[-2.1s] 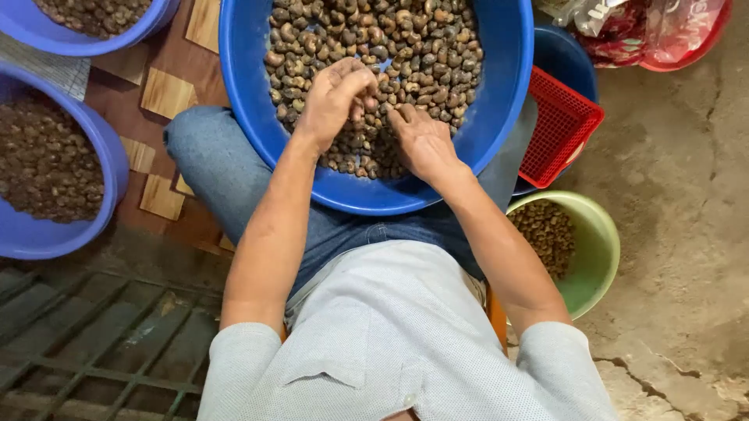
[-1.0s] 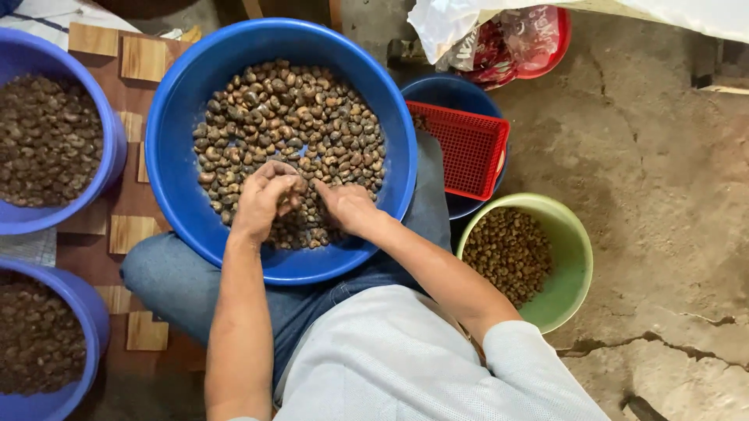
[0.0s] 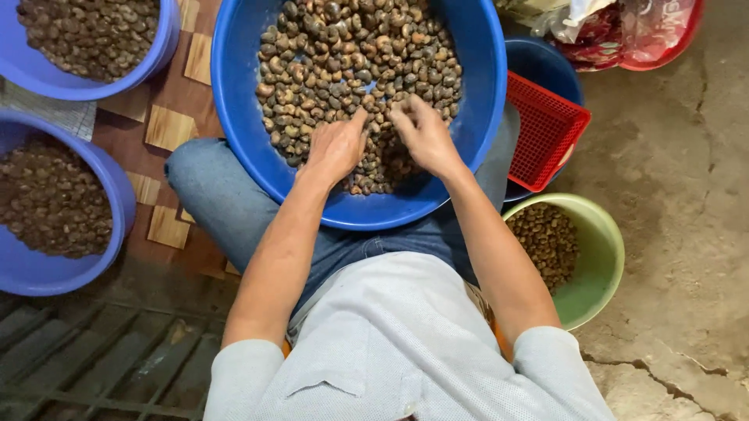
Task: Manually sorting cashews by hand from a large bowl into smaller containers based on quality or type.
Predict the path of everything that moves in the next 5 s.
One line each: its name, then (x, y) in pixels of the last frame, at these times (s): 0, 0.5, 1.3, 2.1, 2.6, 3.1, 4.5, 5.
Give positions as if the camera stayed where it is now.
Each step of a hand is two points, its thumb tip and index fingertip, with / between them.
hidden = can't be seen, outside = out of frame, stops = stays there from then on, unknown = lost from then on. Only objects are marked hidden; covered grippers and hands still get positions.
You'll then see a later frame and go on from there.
left hand: (362, 133)/(360, 123) (349, 125)/(354, 119) (350, 127)/(350, 115) (351, 132)/(357, 122) (357, 117)/(354, 112) (363, 114)/(353, 131) (347, 110)/(351, 113) (343, 134)/(350, 118)
right hand: (392, 114)/(395, 115) (395, 137)/(390, 120) (411, 100)/(407, 95) (373, 150)/(379, 137) (379, 135)/(381, 138) (414, 88)/(402, 106) (369, 157)/(374, 144) (410, 97)/(396, 102)

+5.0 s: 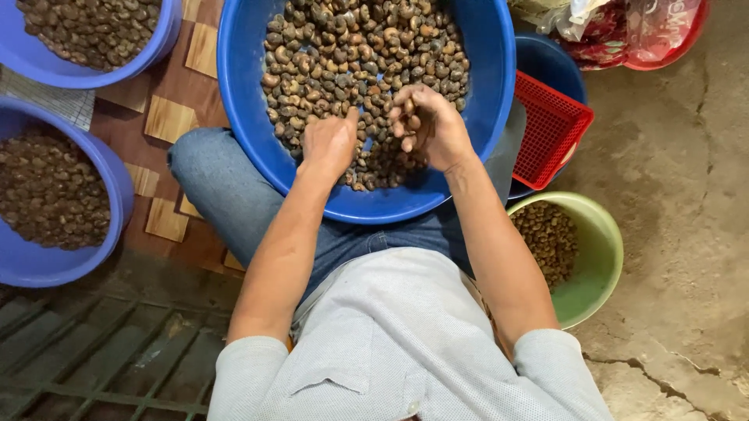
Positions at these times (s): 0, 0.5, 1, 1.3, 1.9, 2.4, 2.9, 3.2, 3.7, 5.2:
handful of cashews: (411, 119) (409, 119) (407, 118) (406, 117) (391, 128) (387, 137) (543, 133) (573, 165) (569, 148) hidden
left hand: (345, 128)/(353, 113) (336, 89)/(339, 85) (340, 84)/(342, 91) (350, 91)/(350, 89) (363, 90)/(358, 87) (401, 132)/(404, 116) (379, 143)/(382, 129) (382, 149)/(385, 134) (371, 148)/(371, 135) (364, 132)/(367, 132)
right hand: (415, 93)/(401, 97) (366, 119)/(375, 113) (360, 122)/(367, 113) (393, 88)/(393, 100) (395, 91)/(382, 109) (396, 98)/(377, 113) (578, 106)/(548, 104) (603, 108)/(578, 102) (577, 102)/(566, 93) (396, 120)/(399, 110)

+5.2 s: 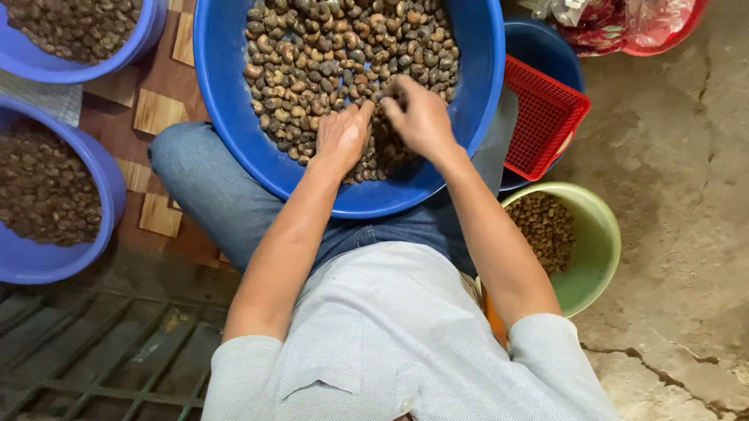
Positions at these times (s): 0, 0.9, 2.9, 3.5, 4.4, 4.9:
handful of cashews: hidden (423, 108) hidden (393, 100) hidden hidden
left hand: (359, 119)/(362, 119) (360, 103)/(361, 115) unknown
right hand: (389, 105)/(392, 95) (430, 67)/(408, 80) (284, 118)/(284, 122) (397, 56)/(384, 76) (371, 127)/(365, 120) (366, 129)/(362, 123)

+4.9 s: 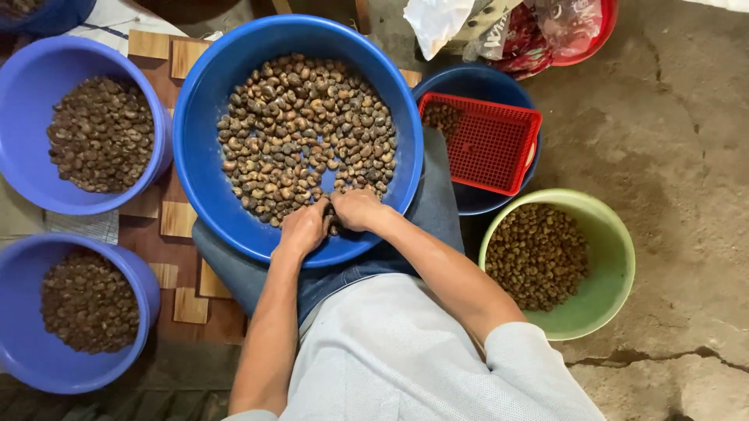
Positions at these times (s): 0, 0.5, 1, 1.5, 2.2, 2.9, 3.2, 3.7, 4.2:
handful of cashews: hidden hidden (354, 179) (355, 181) hidden hidden (348, 199) (347, 195) (339, 200)
left hand: (327, 220)/(324, 209) (319, 198)/(322, 193) (316, 206)/(317, 197) (328, 218)/(332, 210) (329, 216)/(334, 207) (318, 182)/(315, 177) (316, 193)/(312, 181) (304, 187)/(298, 176) (333, 189)/(333, 177)
right hand: (344, 209)/(340, 204) (343, 212)/(345, 197) (347, 161)/(343, 160) (338, 153)/(344, 163) (366, 184)/(360, 177) (362, 184)/(365, 185) (328, 183)/(334, 191) (340, 159)/(331, 178) (336, 161)/(325, 175)

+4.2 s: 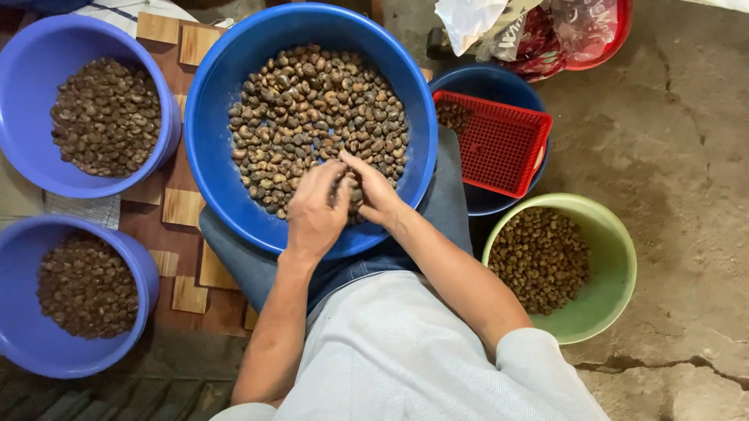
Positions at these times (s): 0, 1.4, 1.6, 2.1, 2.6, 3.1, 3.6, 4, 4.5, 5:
handful of cashews: hidden hidden hidden hidden (368, 167) (365, 175) (361, 174) (358, 172) (353, 171) (350, 167)
left hand: (345, 177)/(346, 165) (312, 201)/(307, 194) (309, 192)/(307, 182) (287, 181)/(295, 176) (318, 201)/(313, 193) (340, 211)/(334, 190) (316, 188)/(324, 179) (323, 192)/(327, 184) (335, 203)/(325, 177) (284, 180)/(290, 174)
right hand: (346, 152)/(333, 167) (477, 114)/(481, 104) (373, 161)/(367, 147) (331, 200)/(321, 192) (358, 145)/(358, 156) (354, 152)/(355, 161) (359, 174)/(353, 163) (344, 161)/(347, 157) (338, 148)/(344, 160) (348, 174)/(345, 166)

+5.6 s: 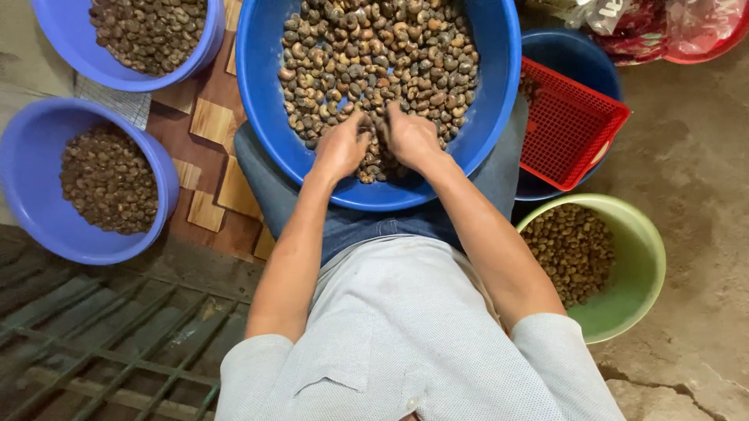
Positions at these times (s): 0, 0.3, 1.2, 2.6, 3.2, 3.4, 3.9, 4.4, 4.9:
handful of cashews: (411, 109) (409, 106) hidden hidden (389, 128) (398, 135) (455, 119) (577, 130) hidden
left hand: (366, 138)/(368, 127) (359, 144)/(372, 124) (346, 100)/(360, 105) (367, 105)/(363, 99) (399, 112)/(401, 110) (416, 126)/(420, 118) (383, 116)/(387, 107) (402, 143)/(405, 131) (409, 140)/(416, 126)
right hand: (392, 128)/(393, 110) (409, 87)/(398, 77) (389, 107)/(393, 98) (396, 121)/(390, 104) (405, 95)/(385, 117) (412, 99)/(384, 106) (480, 80)/(447, 92) (609, 114)/(591, 116) (541, 98)/(537, 87)

